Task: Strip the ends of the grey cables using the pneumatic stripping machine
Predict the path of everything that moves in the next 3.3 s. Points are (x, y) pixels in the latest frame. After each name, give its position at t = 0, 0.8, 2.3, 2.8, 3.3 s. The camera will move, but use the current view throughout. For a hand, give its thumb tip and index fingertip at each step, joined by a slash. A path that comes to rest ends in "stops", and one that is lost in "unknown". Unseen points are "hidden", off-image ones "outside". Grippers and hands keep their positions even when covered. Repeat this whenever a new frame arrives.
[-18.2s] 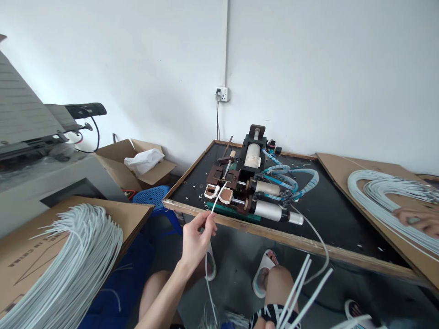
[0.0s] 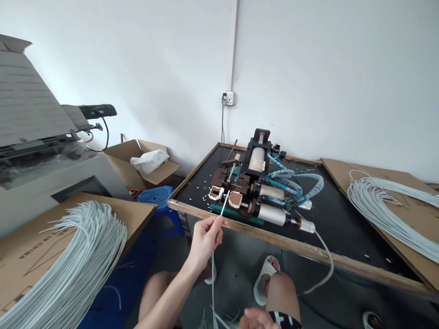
left hand: (224, 214)/(228, 225) (224, 204)/(226, 213) (222, 212)/(226, 217) (226, 207)/(229, 210) (224, 206)/(227, 210)
right hand: (260, 275)/(243, 288) (257, 257)/(255, 265) unknown

